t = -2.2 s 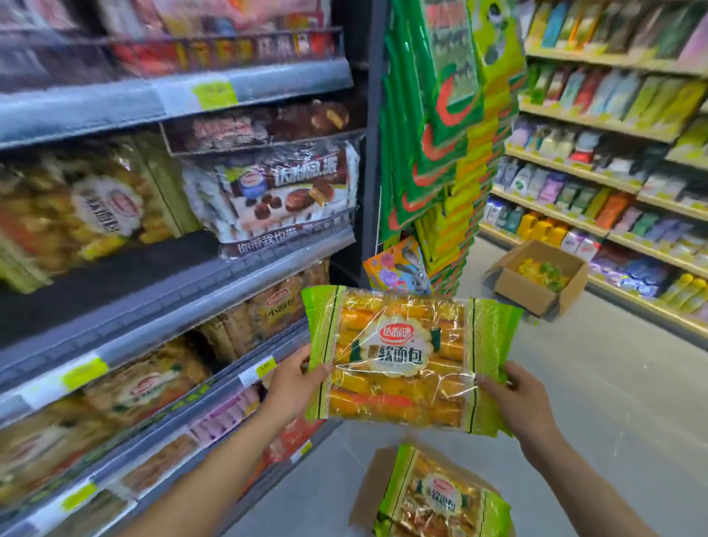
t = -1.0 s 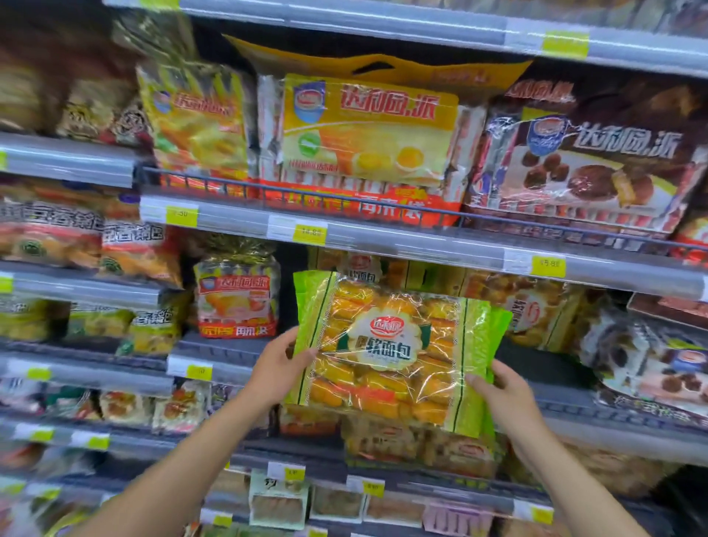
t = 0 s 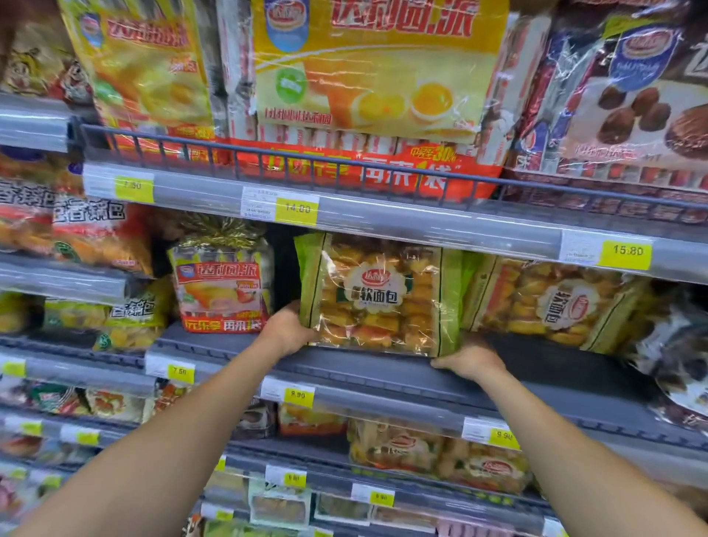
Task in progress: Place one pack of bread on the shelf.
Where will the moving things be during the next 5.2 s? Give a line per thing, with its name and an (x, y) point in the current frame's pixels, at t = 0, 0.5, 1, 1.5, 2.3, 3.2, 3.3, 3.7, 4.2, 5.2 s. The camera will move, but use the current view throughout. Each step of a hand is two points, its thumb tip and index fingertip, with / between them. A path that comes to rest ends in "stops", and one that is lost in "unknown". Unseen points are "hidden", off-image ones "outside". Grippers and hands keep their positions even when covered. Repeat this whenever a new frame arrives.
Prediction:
green-edged pack of bread: (378, 297) (377, 295) (372, 286) (376, 277) (368, 280) stops
left hand: (322, 334)/(310, 311) (325, 327)/(313, 298) (321, 315)/(307, 295) (324, 300)/(309, 288) (348, 363)/(330, 319) outside outside outside outside outside
right hand: (424, 360)/(446, 352) (425, 334)/(449, 328) (422, 327)/(441, 321) (422, 314)/(432, 305) (475, 368)/(492, 346) outside outside outside outside outside

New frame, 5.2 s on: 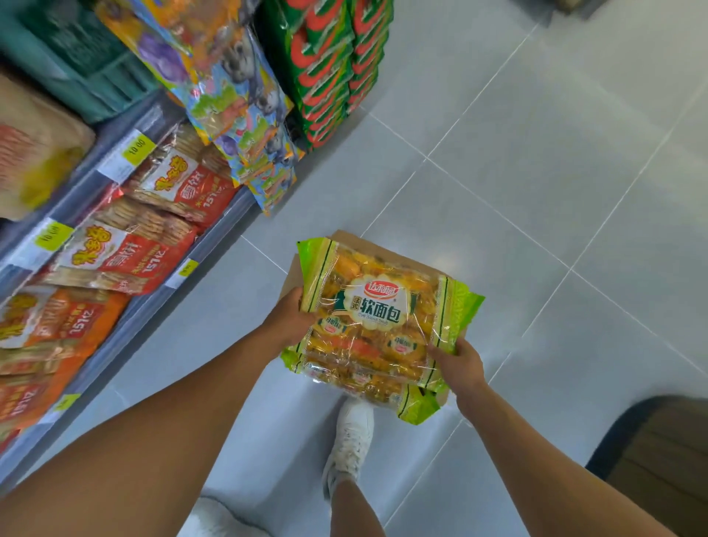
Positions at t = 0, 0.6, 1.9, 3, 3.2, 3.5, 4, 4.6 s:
green-edged pack of bread: (378, 313) (220, 244) hidden hidden hidden hidden hidden hidden
left hand: (322, 313)/(315, 295) outside unknown
right hand: (429, 346)/(433, 337) (366, 383)/(362, 351) unknown

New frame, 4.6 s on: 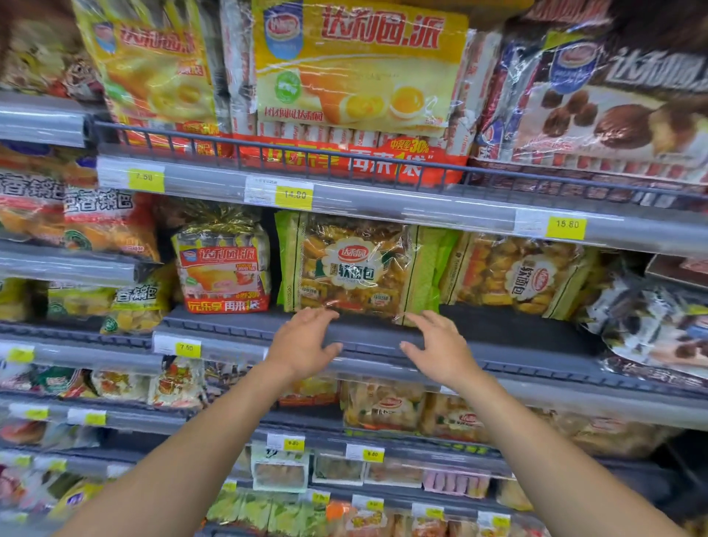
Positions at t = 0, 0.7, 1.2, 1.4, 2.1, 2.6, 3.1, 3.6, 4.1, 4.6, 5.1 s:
green-edged pack of bread: outside outside outside outside outside outside outside outside outside (461, 502) (367, 441)
left hand: (340, 342)/(334, 312) outside/(546, 518) outside outside outside outside outside outside (572, 435)/(551, 390) (340, 337)/(332, 302) (239, 324)/(270, 346)
right hand: (401, 340)/(408, 312) outside outside outside outside outside outside outside outside outside/(602, 488) (487, 474)/(491, 438)

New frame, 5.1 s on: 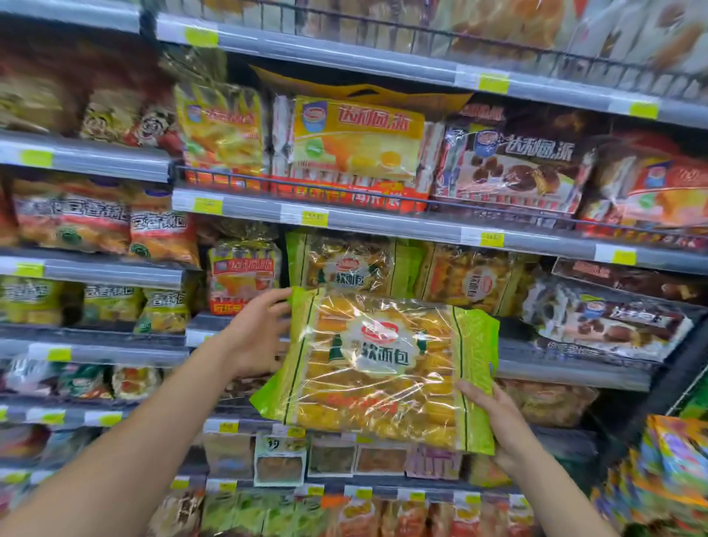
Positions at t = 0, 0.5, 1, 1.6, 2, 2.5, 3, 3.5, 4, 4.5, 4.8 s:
green-edged pack of bread: (382, 368) (367, 355) (357, 311) (351, 307) (350, 303) (345, 305) (342, 292) stops
left hand: (301, 296)/(314, 315) (306, 335)/(290, 324) (314, 288)/(294, 275) (309, 294)/(286, 287) (316, 315)/(324, 318) (308, 310)/(318, 312) (327, 333)/(325, 314) (404, 408)/(408, 378) outside/(562, 532) outside outside
right hand: (454, 385)/(457, 374) (433, 350)/(440, 345) (412, 299)/(421, 294) (397, 297)/(414, 313) (380, 325)/(380, 325) (377, 324)/(377, 321) (384, 339)/(386, 320) (470, 424)/(476, 393) outside outside outside

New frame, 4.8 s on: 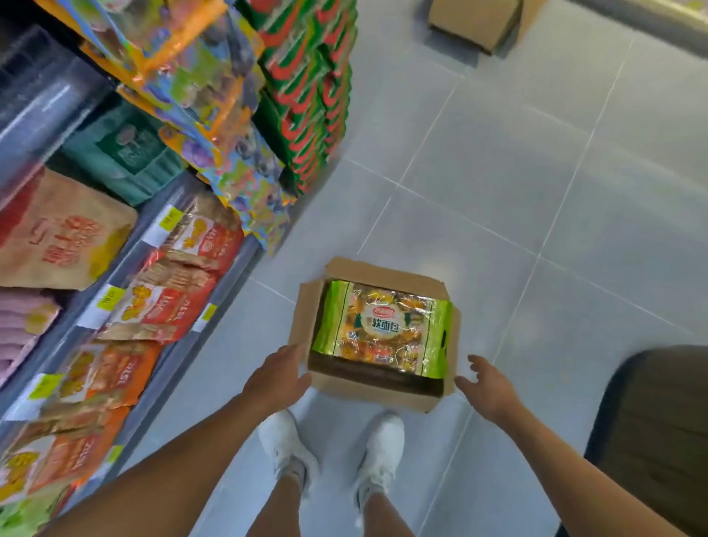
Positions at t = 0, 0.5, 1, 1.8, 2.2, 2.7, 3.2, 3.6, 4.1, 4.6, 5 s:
green-edged pack of bread: (383, 329) (384, 327) (382, 331) (377, 279) (313, 192) hidden hidden hidden hidden hidden hidden
left hand: (315, 371)/(304, 344) (339, 327)/(326, 316) (353, 330)/(336, 323) (316, 294)/(309, 269) (142, 283)/(90, 195) unknown
right hand: (453, 376)/(469, 357) (433, 348)/(446, 346) (425, 342)/(429, 348) (439, 302)/(441, 304) (433, 200)/(434, 187) unknown

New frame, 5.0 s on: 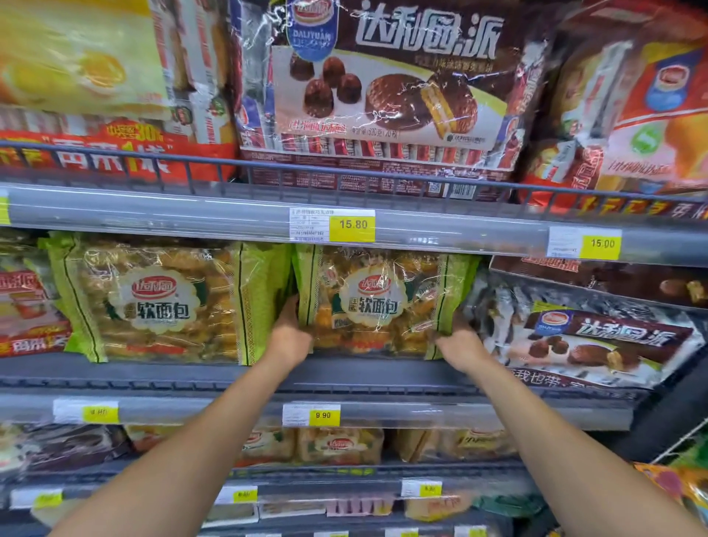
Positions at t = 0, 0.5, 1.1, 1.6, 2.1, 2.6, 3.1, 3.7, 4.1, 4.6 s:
left hand: (305, 341)/(296, 298) (309, 355)/(291, 323) (383, 518)/(401, 473) outside outside outside outside outside outside outside
right hand: (429, 328)/(451, 310) (418, 359)/(452, 335) outside outside outside outside outside outside outside outside

